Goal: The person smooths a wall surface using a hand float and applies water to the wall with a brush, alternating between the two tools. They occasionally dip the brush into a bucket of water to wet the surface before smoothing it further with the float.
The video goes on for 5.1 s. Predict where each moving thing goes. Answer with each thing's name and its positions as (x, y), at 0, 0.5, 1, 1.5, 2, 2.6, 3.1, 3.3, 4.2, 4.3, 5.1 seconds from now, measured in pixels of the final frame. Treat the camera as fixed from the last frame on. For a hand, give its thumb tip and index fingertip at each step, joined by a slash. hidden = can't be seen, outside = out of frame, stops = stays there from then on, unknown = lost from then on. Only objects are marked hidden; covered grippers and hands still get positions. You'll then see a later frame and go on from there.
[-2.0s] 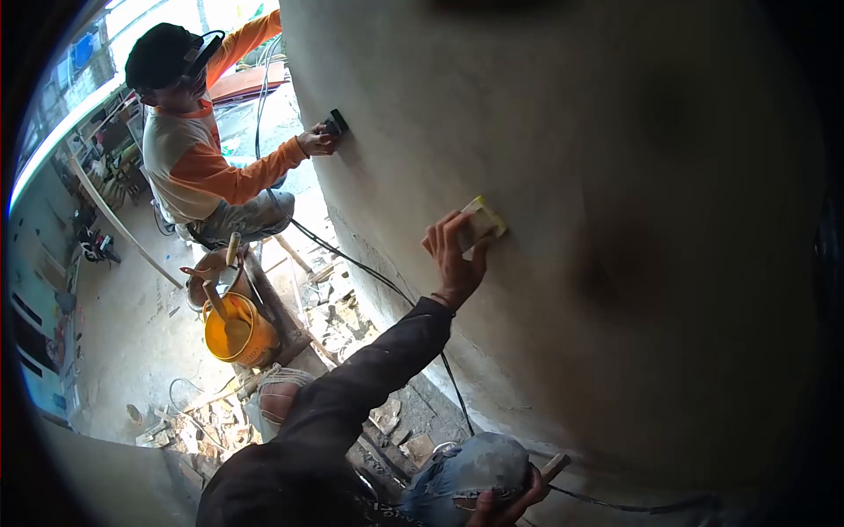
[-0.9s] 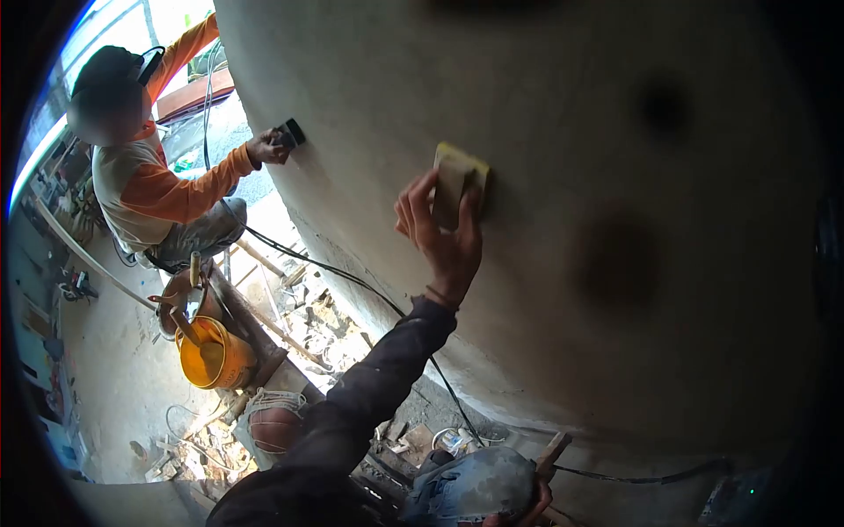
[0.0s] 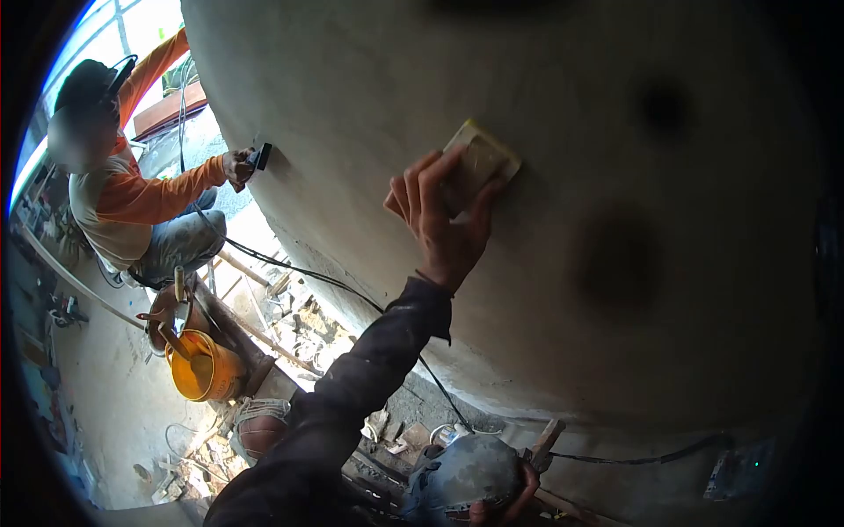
yellow sponge hand float: (477, 163) (466, 203) (460, 215) (459, 210) (385, 165) (394, 237) (313, 315) (183, 313) hidden hidden outside
left hand: (492, 194)/(456, 163) (485, 210)/(451, 183) (480, 204)/(440, 178) (468, 210)/(432, 186) (418, 191)/(380, 177) (416, 239)/(387, 226) (297, 322)/(306, 301) (187, 320)/(181, 310) (208, 372)/(203, 364) (204, 373)/(200, 365) outside
right hand: (477, 493)/(523, 452) (477, 499)/(523, 455) (475, 498)/(522, 457) (477, 503)/(526, 461) (481, 502)/(527, 457) (482, 499)/(529, 454) (460, 480)/(499, 447) (461, 485)/(507, 455) (452, 483)/(498, 475) (447, 480)/(492, 472) (499, 420)/(519, 396)

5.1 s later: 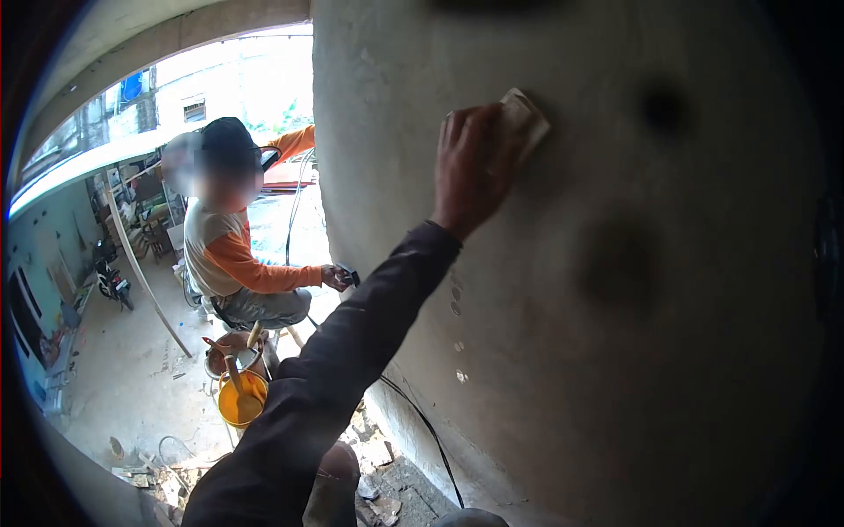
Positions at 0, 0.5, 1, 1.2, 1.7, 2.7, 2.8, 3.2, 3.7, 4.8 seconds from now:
yellow sponge hand float: (522, 125) (523, 187) (431, 100) (499, 177) (458, 57) (501, 47) (535, 73) (451, 115) (493, 162) (496, 55)
left hand: (510, 149)/(493, 121) (509, 154)/(484, 129) (445, 102)/(418, 101) (499, 150)/(472, 127) (470, 66)/(440, 53) (509, 52)/(475, 36) (530, 67)/(503, 40) (479, 121)/(455, 98) (471, 153)/(447, 132) (510, 63)/(478, 41)
right hand: (505, 510)/(529, 497) (515, 503)/(532, 488) (525, 493)/(539, 478) (521, 492)/(534, 477) (523, 478)/(535, 464) (522, 476)/(534, 464) (521, 478)/(532, 465) (521, 475)/(530, 462) (519, 488)/(527, 475) (534, 476)/(540, 462)

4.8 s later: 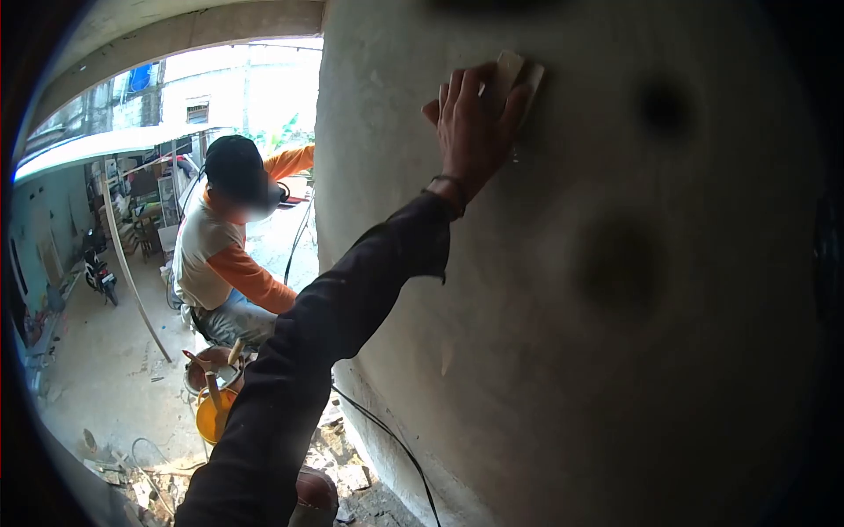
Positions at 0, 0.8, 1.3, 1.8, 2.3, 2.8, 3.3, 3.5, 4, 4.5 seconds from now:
yellow sponge hand float: (514, 87) (441, 186) (280, 393) (322, 390) (390, 382) (573, 147) (633, 276) (544, 282) (612, 173) (565, 334)
left hand: (528, 97)/(497, 71) (469, 218)/(443, 193) (277, 402)/(274, 384) (238, 433)/(237, 433) (379, 385)/(378, 362) (583, 182)/(556, 142) (614, 290)/(602, 251) (554, 321)/(537, 292) (587, 218)/(561, 184) (567, 325)/(560, 290)
right hand: (520, 513)/(526, 499) outside outside outside outside outside outside outside outside outside

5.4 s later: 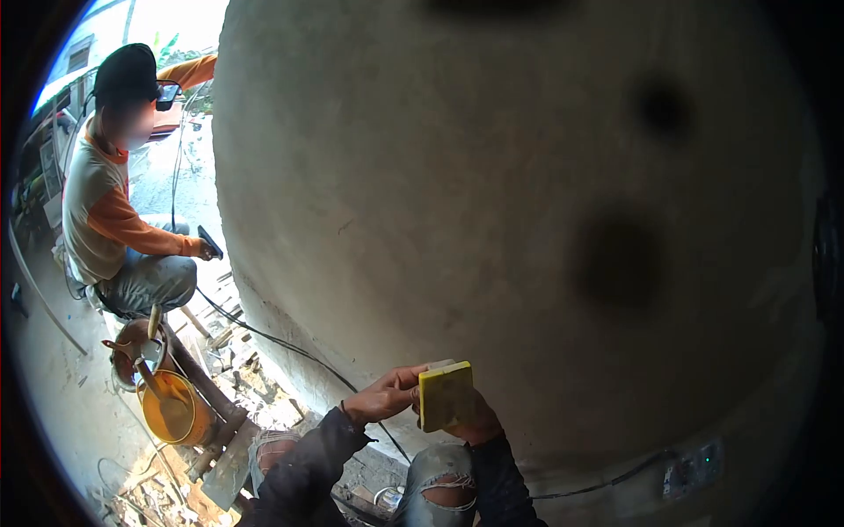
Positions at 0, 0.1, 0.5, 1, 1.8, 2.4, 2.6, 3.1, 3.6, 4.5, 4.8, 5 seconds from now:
yellow sponge hand float: (446, 395) (443, 399) (560, 212) (567, 141) (545, 234) (561, 184) (522, 285) (313, 377) (384, 337) (641, 160) (615, 142) (598, 131)
left hand: (425, 388)/(448, 370) (422, 379)/(442, 362) (409, 363)/(408, 354) (424, 395)/(419, 379) (411, 404)/(412, 382) (412, 400)/(406, 377) (406, 402)/(402, 382) (358, 363)/(348, 344) (255, 333)/(255, 317) (308, 315)/(317, 314) (360, 331)/(362, 329) (390, 345)/(388, 342)
right hand: (460, 381)/(433, 381) (457, 387)/(437, 380) (558, 224)/(588, 207) (543, 178)/(574, 156) (543, 221)/(570, 200) (517, 245)/(542, 224) (521, 284)/(541, 267) (322, 382)/(309, 361) (235, 356)/(235, 345) (618, 173)/(647, 158) (649, 143)/(677, 125) (634, 135)/(658, 109)

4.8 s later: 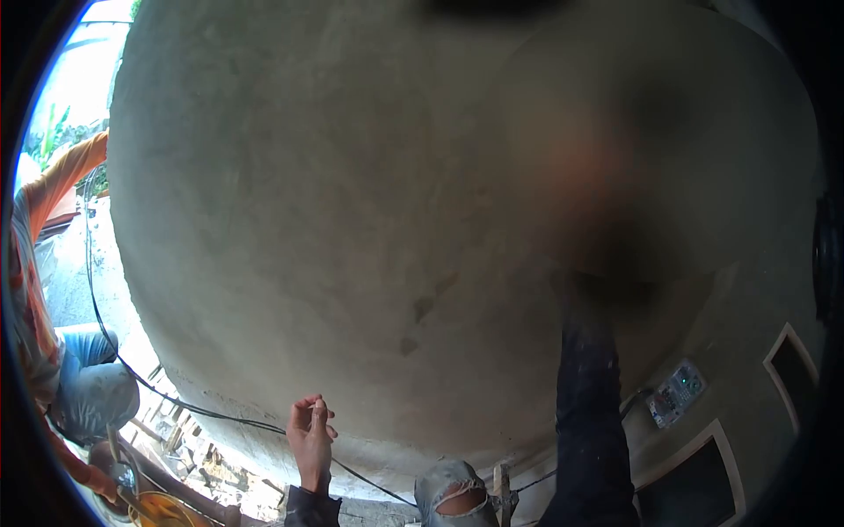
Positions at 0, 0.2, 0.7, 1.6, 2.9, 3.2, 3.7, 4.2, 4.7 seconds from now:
yellow sponge hand float: (512, 159) (494, 153) (530, 79) hidden (466, 196) (505, 92) (443, 304) (458, 300) (427, 173)
left hand: (320, 397)/(319, 395) (351, 401)/(347, 398) (375, 416)/(362, 407) (367, 428)/(351, 411) (382, 433)/(360, 406) (372, 436)/(349, 410) (370, 432)/(353, 410) (370, 440)/(353, 416) (378, 439)/(362, 414)
right hand: (542, 151)/(566, 129) (527, 149)/(547, 121) (519, 117)/(539, 92) (554, 177)/(576, 158) (461, 218)/(481, 189) (492, 129)/(518, 102) (474, 268)/(495, 244) (446, 323)/(459, 301) (418, 211)/(438, 183)

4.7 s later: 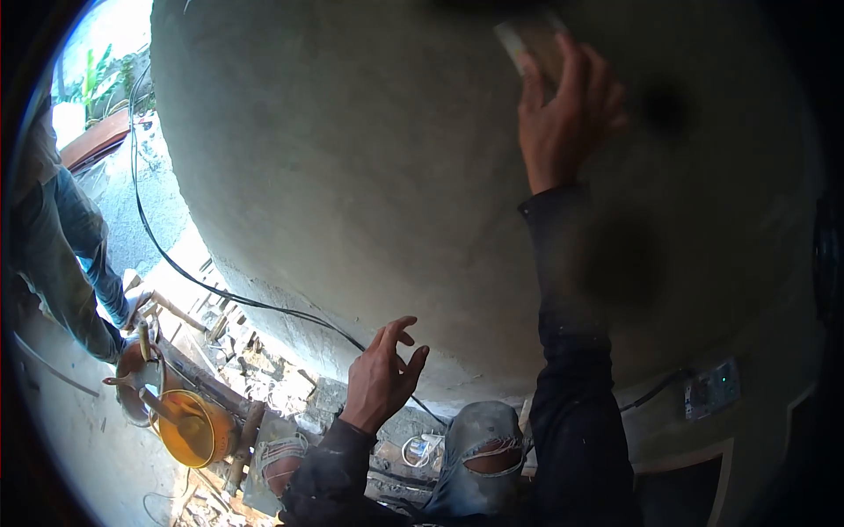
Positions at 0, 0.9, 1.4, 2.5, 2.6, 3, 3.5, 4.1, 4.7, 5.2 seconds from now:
yellow sponge hand float: (534, 45) (347, 341) hidden (639, 162) hidden hidden hidden hidden hidden hidden
left hand: (424, 350)/(411, 318) (427, 355)/(410, 366) (223, 343)/(240, 349) (305, 298)/(315, 307) (348, 319)/(344, 320) unknown
right hand: (518, 87)/(547, 58) (361, 344)/(347, 333) (210, 338)/(206, 325) (648, 185)/(651, 135) unknown

